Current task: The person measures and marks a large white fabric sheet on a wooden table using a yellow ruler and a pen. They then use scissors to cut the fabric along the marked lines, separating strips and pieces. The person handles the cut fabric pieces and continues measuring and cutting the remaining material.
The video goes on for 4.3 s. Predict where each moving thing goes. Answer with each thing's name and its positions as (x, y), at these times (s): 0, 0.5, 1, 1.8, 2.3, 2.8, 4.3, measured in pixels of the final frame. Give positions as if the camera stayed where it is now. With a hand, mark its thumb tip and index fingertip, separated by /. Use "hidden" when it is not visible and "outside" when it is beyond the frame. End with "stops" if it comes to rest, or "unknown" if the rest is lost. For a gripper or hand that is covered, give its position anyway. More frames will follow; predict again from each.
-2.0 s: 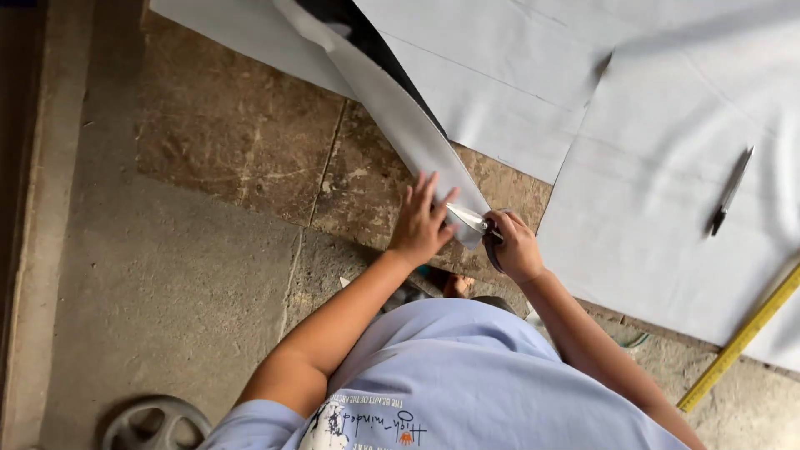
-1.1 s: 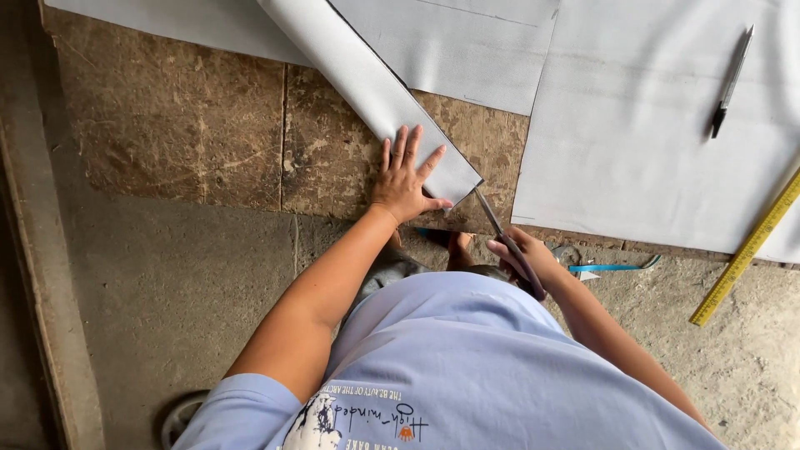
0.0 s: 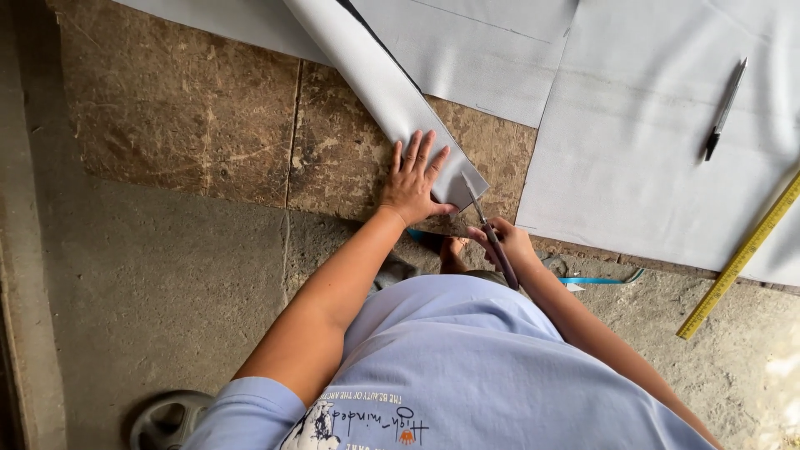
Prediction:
scissors with dark maroon handles: (488, 228) (480, 214) (473, 199) (461, 182) (455, 170) (445, 156) (522, 212)
folded white fabric strips with black backing: (379, 85) (373, 81) (372, 80) (365, 74) (355, 63) (343, 48) (265, 9)
left hand: (455, 213)/(448, 146) (455, 215)/(439, 144) (457, 211)/(434, 143) (454, 213)/(433, 143) (453, 215)/(434, 143) (453, 215)/(433, 144) (318, 31)/(291, 37)
right hand: (468, 230)/(479, 233) (458, 218)/(473, 220) (448, 203)/(467, 202) (434, 183)/(457, 183) (429, 171)/(452, 174) (422, 161)/(446, 161) (497, 205)/(512, 213)

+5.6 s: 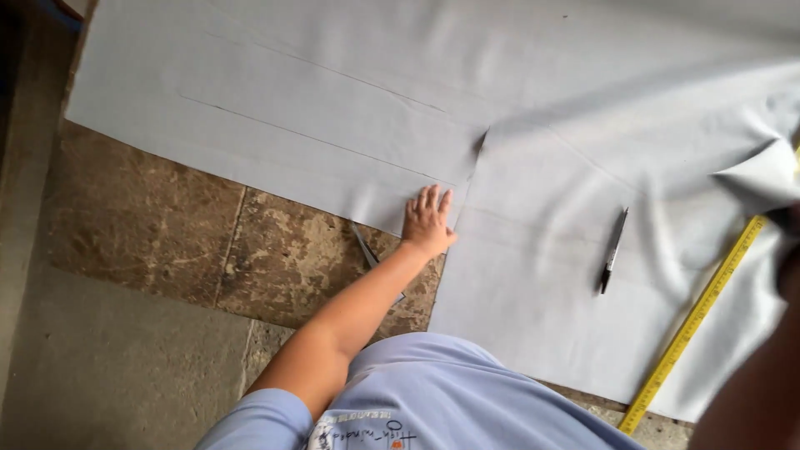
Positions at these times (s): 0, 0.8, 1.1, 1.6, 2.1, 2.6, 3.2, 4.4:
scissors with dark maroon handles: hidden (499, 204) (496, 199) (494, 203) (475, 195) (463, 193) (598, 347) outside
folded white fabric strips with black backing: (765, 177) (765, 177) (765, 177) (765, 177) (765, 177) (765, 177) (765, 177) (674, 250)
left hand: (447, 233)/(453, 196) (448, 220)/(445, 202) (450, 221)/(451, 220) (452, 223)/(453, 219) (449, 228)/(452, 223) (449, 232)/(451, 229) (429, 224)/(423, 221) (427, 235)/(417, 229)
right hand: (743, 199)/(754, 195) (488, 214)/(493, 218) (485, 216)/(492, 212) (486, 219)/(496, 219) (465, 210)/(476, 209) (442, 209)/(455, 199) (576, 347)/(597, 340) (770, 354)/(745, 354)

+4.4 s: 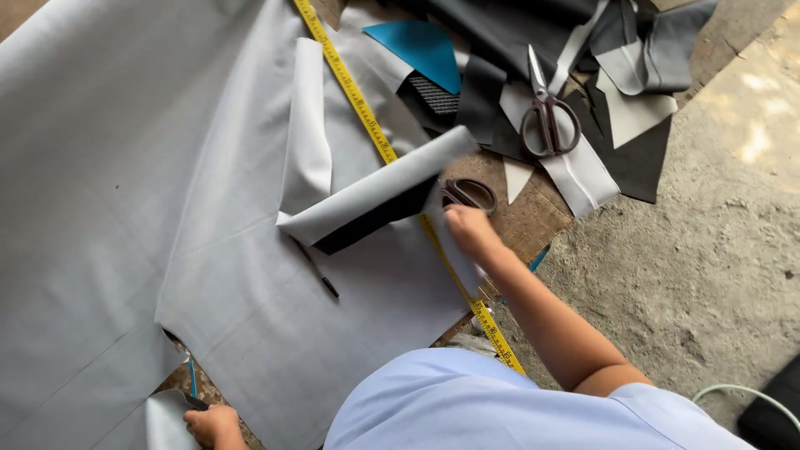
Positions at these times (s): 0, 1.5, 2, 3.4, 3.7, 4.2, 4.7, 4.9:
scissors with dark maroon handles: (465, 194) (152, 416) (109, 412) outside outside outside outside outside
folded white fabric strips with black backing: (362, 200) (386, 175) stops
left hand: (209, 408)/(196, 416) (175, 436)/(185, 439) (172, 438)/(180, 438) outside outside outside outside outside
right hand: (454, 211)/(452, 223) (135, 441)/(166, 420) (96, 444)/(126, 411) outside outside outside outside outside

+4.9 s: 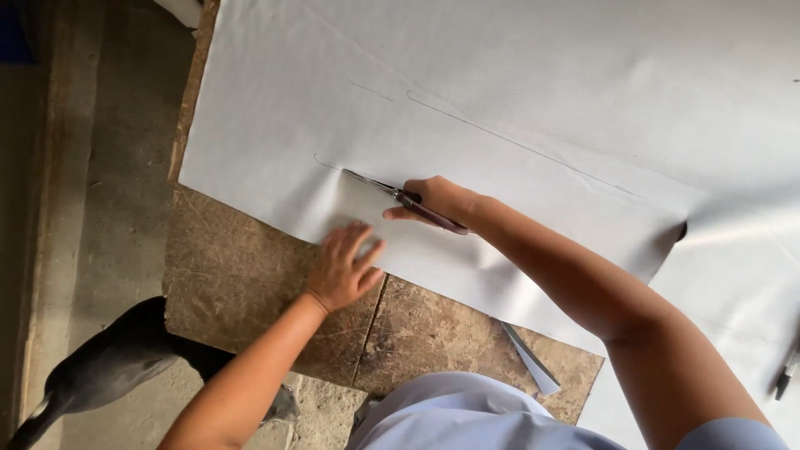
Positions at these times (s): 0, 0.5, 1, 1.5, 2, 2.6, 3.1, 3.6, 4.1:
scissors with dark maroon handles: (405, 198) (335, 176) (208, 126) (496, 204) (697, 289) (710, 257) (695, 252) (702, 248) (747, 226)
left hand: (394, 271)/(401, 246) (383, 281)/(389, 256) (382, 283)/(390, 259) (382, 272)/(393, 251) (635, 273)/(651, 234) (647, 251)/(653, 228) (660, 258)/(669, 234) stops
right hand: (385, 215)/(407, 211) (311, 192)/(342, 186) (169, 135)/(212, 137) (484, 215)/(484, 204) (696, 275)/(669, 287) (724, 249)/(676, 260) (707, 242)/(659, 254) (700, 239)/(676, 255) (743, 248)/(723, 231)

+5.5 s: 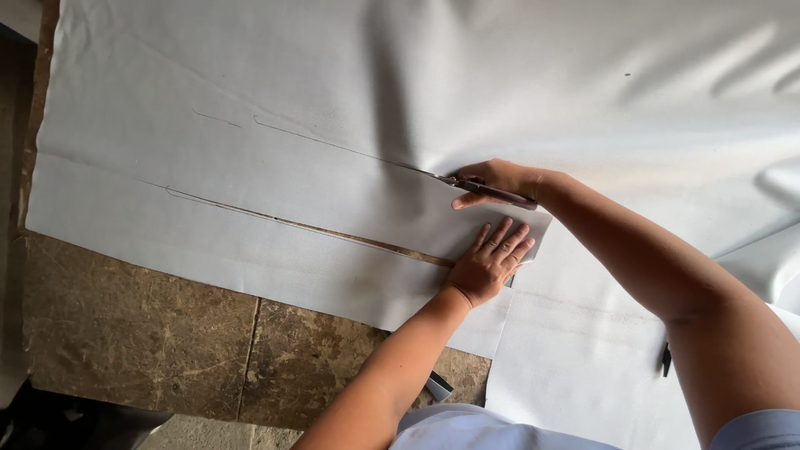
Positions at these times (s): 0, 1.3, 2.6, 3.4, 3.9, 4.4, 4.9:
scissors with dark maroon handles: (465, 184) (336, 164) (132, 109) outside (129, 72) (610, 298) (610, 298)
long white fabric strip: (265, 260) (265, 260) (265, 260) (265, 260) (265, 260) (265, 260) (297, 250)
long white fabric strip: (294, 181) (294, 181) (294, 181) (294, 181) (294, 181) (294, 181) (316, 180)
left hand: (521, 262)/(532, 240) (385, 271)/(387, 238) (382, 272)/(384, 236) (377, 276)/(384, 245) (389, 274)/(390, 234) (425, 322)/(435, 284) (460, 346)/(469, 326)
right hand: (453, 205)/(456, 189) (368, 189)/(388, 180) (207, 141)/(245, 138) outside/(39, 62) (211, 106)/(230, 91) (504, 245)/(529, 255) (514, 259)/(530, 245)

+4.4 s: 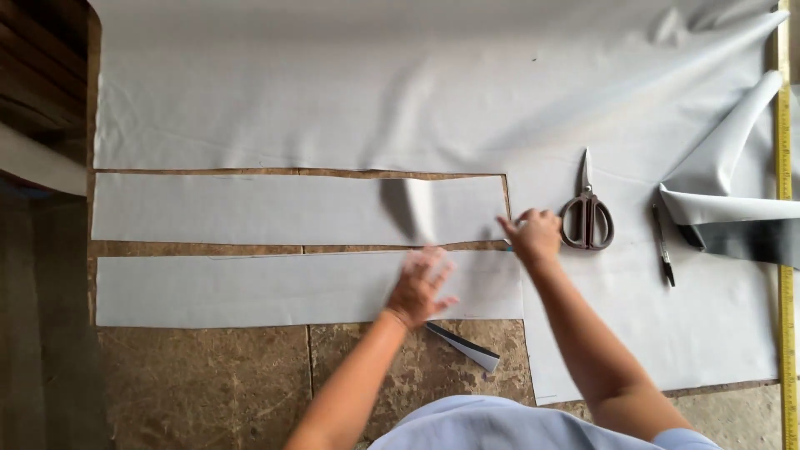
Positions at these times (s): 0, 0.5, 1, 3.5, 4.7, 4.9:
scissors with dark maroon handles: (588, 202) (588, 202) (588, 202) (588, 202) (598, 215) (607, 240)
long white fabric strip: (306, 289) (329, 283) (373, 282) (424, 129) (372, 227) (373, 228)
long white fabric strip: (304, 209) (331, 214) (716, 329) (433, 111) (377, 221) (378, 222)
left hand: (457, 300)/(454, 264) (495, 317)/(496, 296) (498, 243)/(494, 231) (213, 92)/(232, 50) (504, 344)/(501, 331) (506, 343)/(503, 331)
right hand: (500, 220)/(523, 222) (511, 223)/(519, 207) outside (750, 338)/(723, 339) (569, 240)/(590, 218) (593, 264)/(602, 235)

